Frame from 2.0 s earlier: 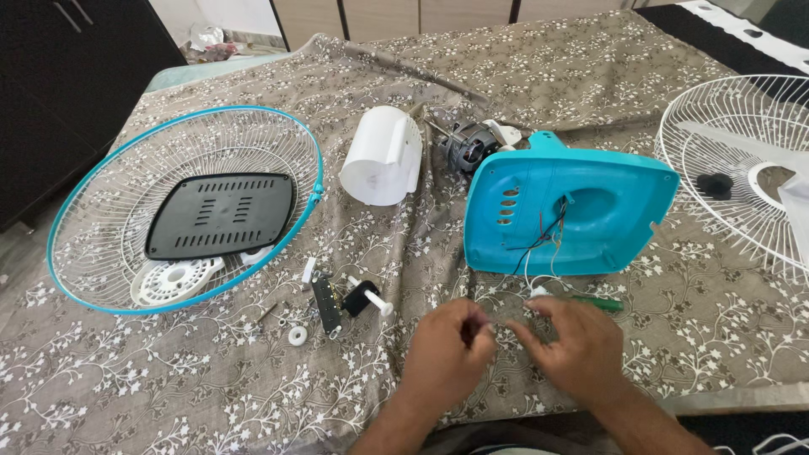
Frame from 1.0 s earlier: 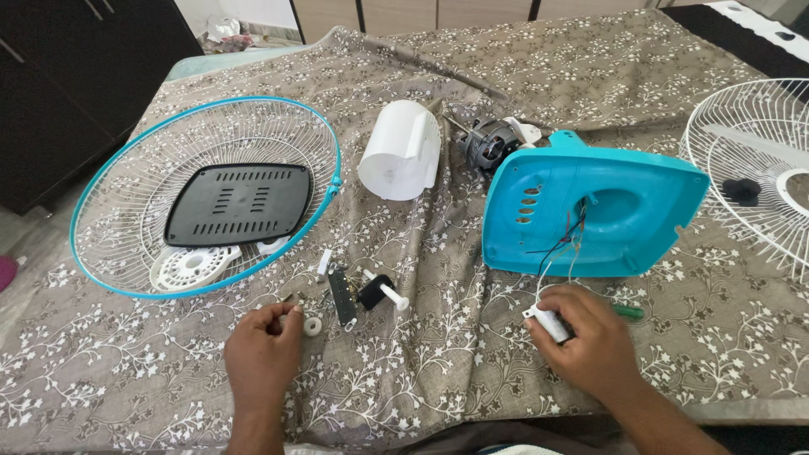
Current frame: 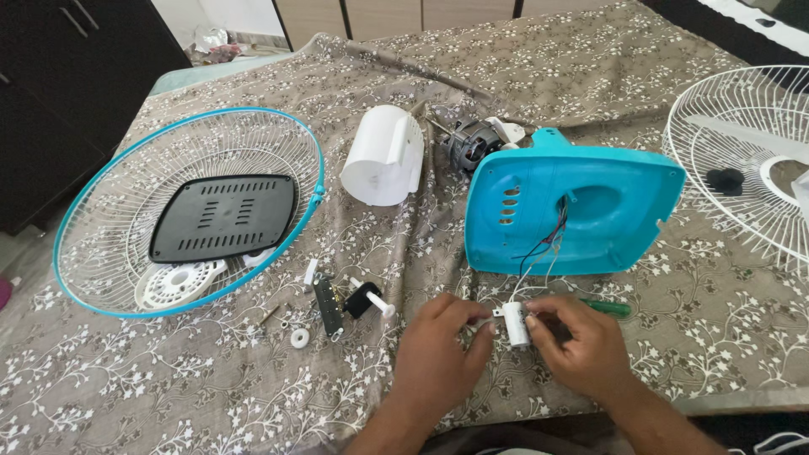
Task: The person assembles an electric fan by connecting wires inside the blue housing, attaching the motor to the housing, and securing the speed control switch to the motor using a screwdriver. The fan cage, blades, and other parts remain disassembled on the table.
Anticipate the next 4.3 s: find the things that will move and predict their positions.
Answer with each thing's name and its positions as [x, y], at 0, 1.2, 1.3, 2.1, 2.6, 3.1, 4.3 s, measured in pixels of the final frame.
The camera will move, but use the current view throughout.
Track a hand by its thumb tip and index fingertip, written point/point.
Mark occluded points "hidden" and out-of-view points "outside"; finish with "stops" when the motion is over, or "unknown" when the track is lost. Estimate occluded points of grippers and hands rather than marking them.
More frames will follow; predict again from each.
white cylindrical capacitor with leads: [516, 325] [528, 310] [528, 310] [532, 329] [532, 317] stops
left hand: [488, 329]/[483, 315] [502, 250]/[507, 241] [506, 256]/[512, 242] [546, 288]/[543, 271] [536, 271]/[533, 262] [533, 270]/[531, 266] [530, 272]/[526, 267]
right hand: [530, 323]/[531, 306] [564, 271]/[563, 260] [568, 271]/[567, 261] [570, 266]/[584, 247] [547, 267]/[551, 254] [546, 269]/[550, 262] [545, 273]/[550, 268]

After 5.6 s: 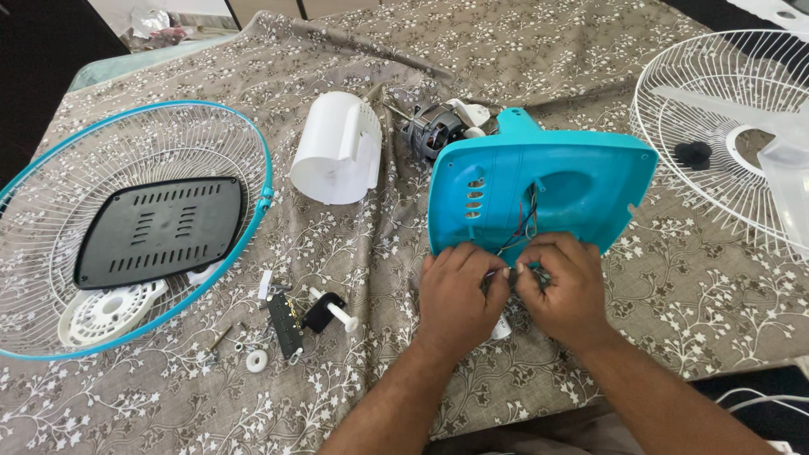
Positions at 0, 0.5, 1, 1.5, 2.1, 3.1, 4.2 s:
left hand: [503, 274]/[498, 273] [495, 265]/[490, 261] [504, 268]/[502, 259] [513, 278]/[507, 258] [502, 275]/[499, 269] [490, 277]/[487, 256] [494, 277]/[492, 271]

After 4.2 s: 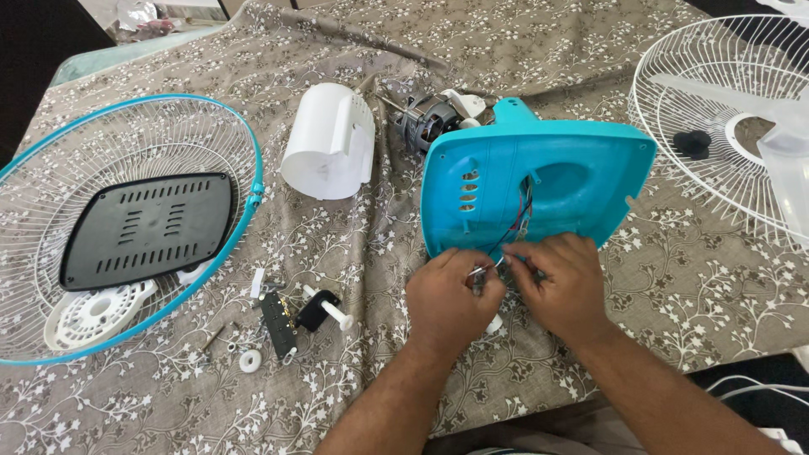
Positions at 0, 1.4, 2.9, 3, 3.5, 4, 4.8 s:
right hand: [508, 261]/[511, 250] [513, 266]/[515, 257] [518, 267]/[524, 260] [514, 271]/[519, 262] [526, 263]/[532, 261] [517, 267]/[518, 256] [533, 255]/[538, 251]

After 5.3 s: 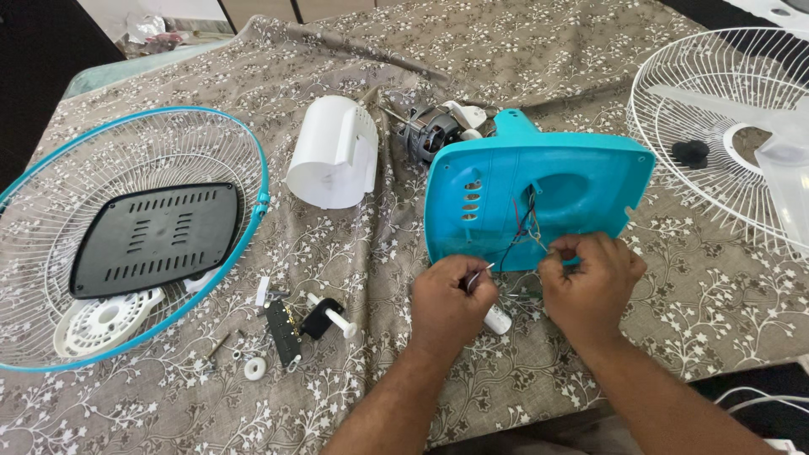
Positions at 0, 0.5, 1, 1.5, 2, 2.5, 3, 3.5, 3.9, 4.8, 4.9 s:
white cylindrical capacitor with leads: [497, 320] [500, 326] [501, 327] [491, 331] [480, 335] [352, 383] [148, 413] [159, 405] [160, 409] [168, 406] [168, 406]
left hand: [485, 274]/[485, 267] [495, 281]/[499, 271] [503, 282]/[499, 278] [497, 288]/[495, 285] [474, 296]/[472, 291] [335, 344]/[340, 342] [173, 380]/[166, 365] [183, 414]/[138, 374] [164, 421]/[157, 393] [208, 390]/[210, 375] [271, 371]/[275, 362]
right hand: [552, 254]/[555, 249] [515, 277]/[518, 268] [514, 275]/[523, 276] [537, 266]/[539, 265] [534, 259]/[538, 262] [496, 286]/[511, 279] [417, 369]/[419, 348] [415, 358]/[419, 338] [416, 356]/[421, 339] [452, 328]/[459, 321] [477, 317]/[480, 311]

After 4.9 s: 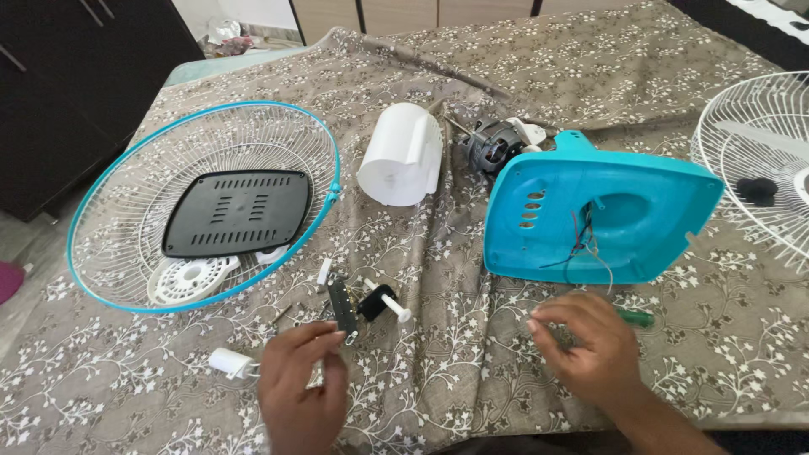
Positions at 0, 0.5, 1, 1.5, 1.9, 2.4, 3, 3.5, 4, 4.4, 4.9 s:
blue fan base housing: [595, 216] [595, 216] [595, 216] [595, 216] [595, 216] [595, 216] [595, 216] [604, 225] [639, 245] [632, 256] [678, 259]
bundle of colored wires: [583, 240] [583, 240] [588, 239] [591, 226] [591, 224] [592, 220] [607, 212] [678, 226] stops
left hand: [337, 344]/[342, 336] [538, 323]/[534, 285] [560, 287]/[557, 257] [555, 287]/[574, 268] [566, 290]/[566, 275] [569, 288]/[563, 274] [556, 285]/[551, 276] [509, 248]/[490, 221] [537, 280]/[524, 240] [534, 298]/[511, 254] [674, 382]/[628, 270]
right hand: [532, 323]/[536, 318] [600, 287]/[628, 264] [576, 273]/[595, 249] [583, 273]/[588, 254] [579, 269]/[585, 259] [572, 281]/[574, 275] [596, 270]/[601, 264] [657, 257]/[738, 237] [709, 269]/[749, 249] [720, 276]/[750, 255] [754, 270]/[767, 244]

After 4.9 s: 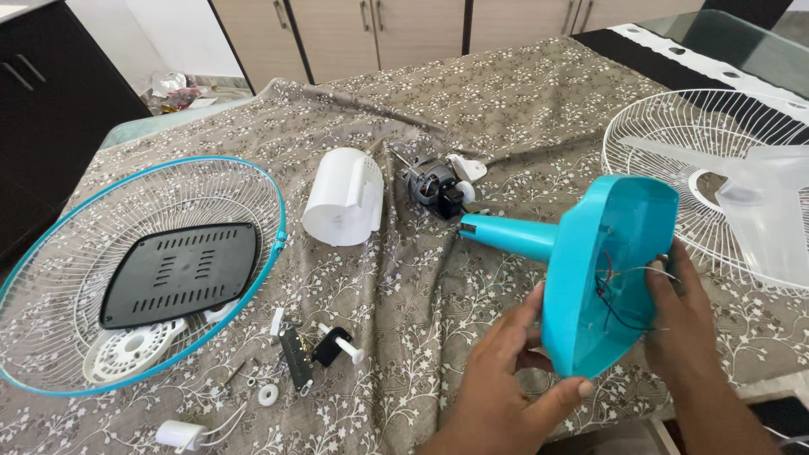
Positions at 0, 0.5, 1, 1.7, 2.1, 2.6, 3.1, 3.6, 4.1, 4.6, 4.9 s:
blue fan base housing: [590, 265] [621, 263] [632, 237] [643, 160] [654, 166] [644, 170] [621, 166] [625, 159] [634, 169] [641, 225] [644, 231]
bundle of colored wires: [609, 286] [609, 286] [609, 286] hidden hidden hidden hidden hidden hidden [467, 242] [468, 239]
left hand: [586, 383]/[541, 283] [631, 376]/[583, 288] [559, 315]/[567, 288] [478, 252]/[467, 214] [486, 243]/[486, 191] [484, 253]/[478, 226] [486, 252]/[455, 246] [484, 252]/[461, 242] [485, 256]/[461, 250] [482, 252]/[461, 251] [476, 239]/[459, 248]
right hand: [657, 266]/[667, 240] [722, 277]/[683, 249] [626, 295]/[646, 254] [691, 264]/[717, 236] [709, 250]/[725, 247] [709, 234]/[729, 233] [682, 229]/[703, 224] [687, 230]/[714, 229] [688, 251]/[714, 247] [647, 287]/[680, 301] [665, 283]/[695, 298]

